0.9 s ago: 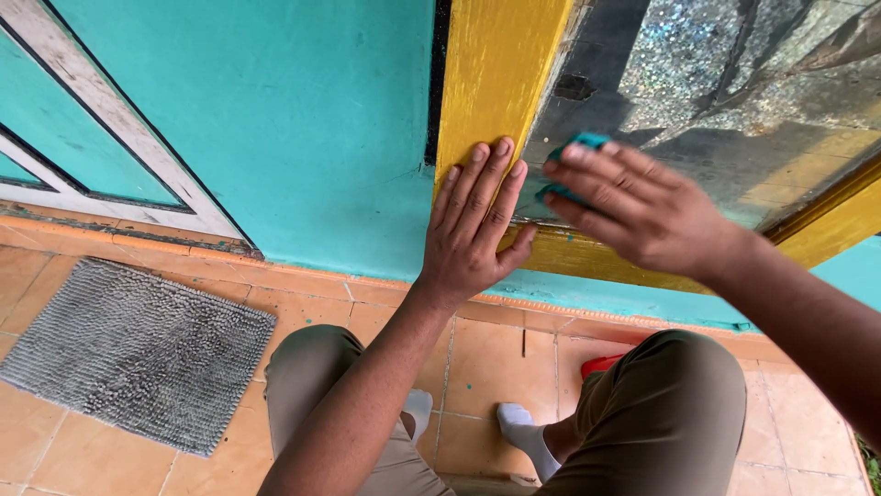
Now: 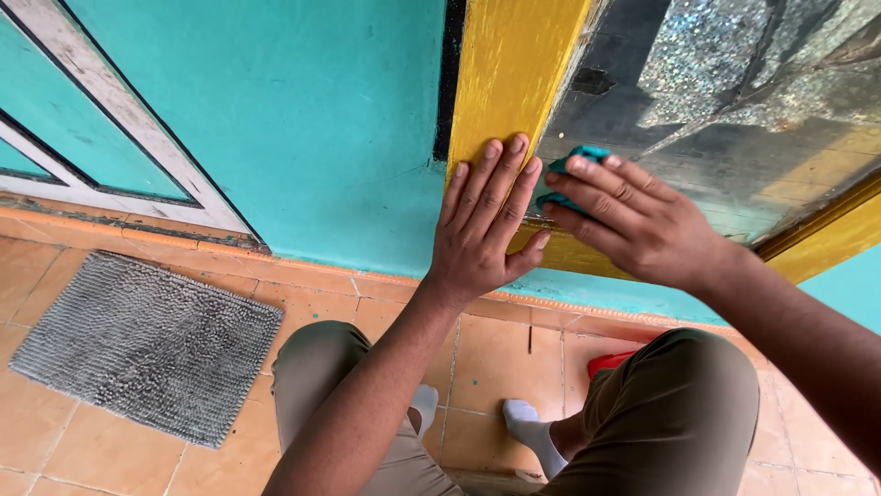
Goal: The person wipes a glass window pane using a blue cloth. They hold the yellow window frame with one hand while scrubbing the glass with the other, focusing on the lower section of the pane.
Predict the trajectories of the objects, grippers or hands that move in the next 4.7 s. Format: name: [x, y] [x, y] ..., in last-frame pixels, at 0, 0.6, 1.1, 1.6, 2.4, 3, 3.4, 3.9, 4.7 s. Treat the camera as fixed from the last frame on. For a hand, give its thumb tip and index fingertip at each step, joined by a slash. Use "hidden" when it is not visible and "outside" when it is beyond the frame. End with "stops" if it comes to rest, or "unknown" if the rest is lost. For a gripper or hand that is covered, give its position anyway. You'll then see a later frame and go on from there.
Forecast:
blue cloth: [571, 176] [627, 88] [573, 169] [662, 72] [607, 133] [578, 166] [662, 58] [581, 171] [593, 182]
left hand: [545, 227]/[537, 164] [538, 227]/[534, 163] [541, 227]/[536, 158] [540, 227]/[535, 161] [539, 222]/[533, 159] [538, 224]/[533, 158] [534, 222]/[530, 158] [537, 220]/[537, 158] [457, 120]/[498, 15]
right hand: [578, 224]/[545, 206] [583, 132]/[576, 120] [574, 209]/[548, 195] [627, 118]/[608, 107] unknown

